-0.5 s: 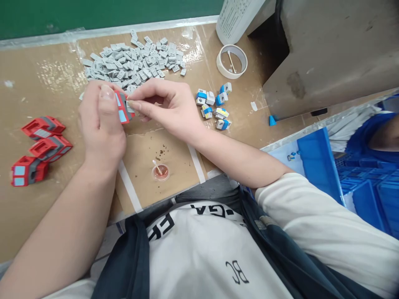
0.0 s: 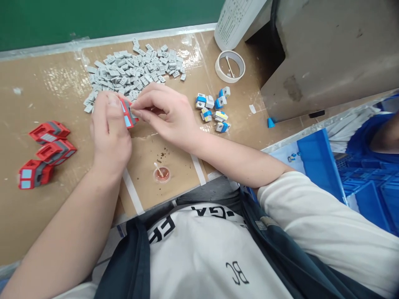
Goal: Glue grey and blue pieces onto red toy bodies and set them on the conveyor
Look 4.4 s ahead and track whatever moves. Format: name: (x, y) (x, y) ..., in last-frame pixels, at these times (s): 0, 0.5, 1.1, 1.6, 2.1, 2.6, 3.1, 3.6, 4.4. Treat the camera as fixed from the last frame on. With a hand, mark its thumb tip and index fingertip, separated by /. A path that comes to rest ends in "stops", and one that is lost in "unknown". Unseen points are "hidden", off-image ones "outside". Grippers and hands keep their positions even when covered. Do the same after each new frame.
red toy body: hidden (129, 115) (119, 113) (121, 116) (121, 118) (125, 128) (129, 121) (130, 120) (132, 123)
small grey plastic piece: (134, 112) (134, 113) (129, 112) (130, 112) (134, 121) (137, 130) (134, 118) stops
right hand: (134, 104)/(134, 113) (136, 108)/(134, 115) (128, 110)/(132, 113) (129, 112)/(133, 119) (127, 118)/(133, 123) (132, 127)/(139, 136) (136, 122)/(147, 129) (136, 124)/(147, 127) (133, 123)/(145, 129)

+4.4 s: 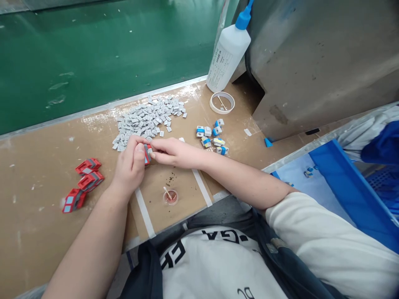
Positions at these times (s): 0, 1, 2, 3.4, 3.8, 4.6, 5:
red toy body: (147, 154) hidden (146, 144) (153, 150) (152, 149) (151, 147) (150, 146)
thin glue applicator stick: (167, 193) (167, 193) (166, 191) (160, 141) (158, 143) (166, 188) (167, 190)
right hand: (148, 155)/(157, 158) (154, 150)/(169, 154) (167, 194)/(179, 187) (158, 132)/(176, 140) (159, 138)/(174, 145) (166, 186)/(179, 181) (168, 190)/(179, 182)

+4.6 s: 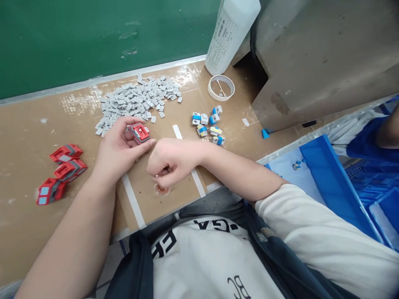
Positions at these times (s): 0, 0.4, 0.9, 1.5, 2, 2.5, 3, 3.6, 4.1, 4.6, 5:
red toy body: (140, 133) (140, 132) (144, 137) (146, 139) (144, 137) (132, 128) (132, 126) (129, 127) (138, 138) (140, 137) (146, 140)
thin glue applicator stick: (157, 179) (158, 180) (155, 129) (152, 126) (151, 134) (154, 183) (156, 185) (161, 183) stops
blue, white and yellow toy head: (196, 119) (196, 119) (196, 119) (196, 119) (196, 119) (196, 119) (196, 119) (174, 107) (118, 123) (125, 125) (140, 128)
left hand: (158, 142)/(145, 123) (157, 142)/(145, 123) (160, 147)/(149, 128) (161, 147)/(151, 131) (161, 147)/(150, 132) (150, 134)/(137, 117) (149, 134)/(137, 118) (145, 132)/(134, 116) (147, 141)/(135, 135) (155, 141)/(141, 124) (159, 145)/(140, 121)
right hand: (157, 176)/(171, 171) (159, 181)/(171, 172) (154, 113)/(174, 124) (150, 114)/(170, 123) (149, 123)/(169, 128) (150, 181)/(170, 173) (156, 190)/(177, 175) (170, 119)/(168, 108) (124, 117)/(159, 130) (130, 115)/(150, 132) (131, 108)/(156, 127)

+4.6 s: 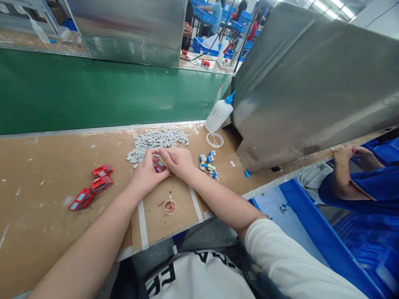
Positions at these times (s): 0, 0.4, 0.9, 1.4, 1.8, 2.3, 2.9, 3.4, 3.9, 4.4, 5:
red toy body: (159, 164) (164, 167) (168, 174) (160, 172) (161, 173) (159, 174) (166, 187) (165, 189) (164, 188) stops
blue, white and yellow toy head: (158, 155) (167, 158) (170, 166) (163, 163) (165, 166) (163, 165) (169, 175) stops
left hand: (170, 169)/(161, 156) (172, 172)/(161, 154) (176, 178)/(161, 166) (171, 174)/(153, 169) (173, 176)/(154, 172) (173, 177)/(153, 171) (180, 190)/(153, 184) (179, 188)/(155, 186) (178, 190)/(155, 185) stops
right hand: (159, 149)/(167, 162) (163, 146)/(172, 159) (159, 152)/(174, 168) (166, 176)/(163, 164) (167, 177)/(166, 166) (162, 180)/(165, 167) (165, 191)/(171, 177) (164, 196)/(172, 179) (163, 194)/(171, 179) (163, 190)/(169, 179) (162, 189)/(168, 179)

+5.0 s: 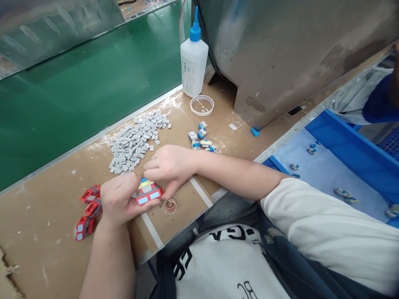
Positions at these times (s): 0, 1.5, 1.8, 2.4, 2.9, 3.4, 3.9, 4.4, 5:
red toy body: (148, 195) (148, 194) (149, 194) (148, 195) (149, 195) (127, 177) (114, 183) (124, 182) (123, 184)
blue, white and yellow toy head: (146, 184) (146, 183) (146, 183) (146, 184) (146, 184) (119, 168) (104, 174) (116, 175) (113, 177)
left hand: (160, 197)/(136, 196) (161, 197)/(135, 198) (162, 195)/(134, 198) (161, 196)/(134, 198) (161, 196)/(134, 198) (139, 172)/(123, 162) (142, 172)/(123, 152) (144, 172)/(135, 160) (141, 171)/(132, 165)
right hand: (153, 195)/(157, 181) (154, 193)/(157, 180) (154, 192)/(157, 180) (155, 193)/(157, 180) (154, 193)/(157, 180) (141, 178)/(134, 169) (130, 176)/(130, 175) (129, 180)/(135, 180) (132, 187)/(127, 181)

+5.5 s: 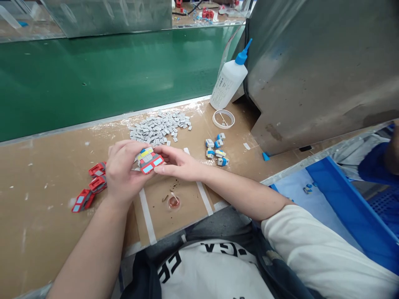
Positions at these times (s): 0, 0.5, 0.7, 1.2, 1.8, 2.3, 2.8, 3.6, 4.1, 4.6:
red toy body: (151, 164) (155, 163) (155, 161) (152, 127) (145, 74) (161, 67) stops
thin glue applicator stick: (175, 198) (175, 198) (175, 198) (175, 198) (175, 198) (175, 198) (175, 198) (178, 193) (181, 186) (180, 153)
blue, white and yellow toy head: (147, 154) (148, 155) (146, 155) (141, 119) (139, 65) (154, 60) stops
red toy body: (97, 169) (97, 169) (97, 169) (97, 169) (97, 169) (97, 169) (97, 169) (136, 148) (169, 158) (173, 160)
left hand: (159, 159)/(152, 150) (158, 158)/(155, 151) (159, 158)/(154, 151) (156, 151)/(132, 125) (156, 154)/(160, 149) (157, 151)/(164, 146) (163, 159)/(163, 161) (145, 151)/(143, 145) (176, 167)/(168, 148) (177, 166)/(171, 151)
right hand: (152, 173)/(144, 157) (152, 167)/(151, 163) (151, 166)/(151, 164) (140, 130)/(145, 124) (140, 76)/(147, 74) (176, 117)/(181, 113) (185, 150)/(193, 147) (173, 198)/(187, 192) (172, 187)/(191, 182) (172, 148)/(188, 158)

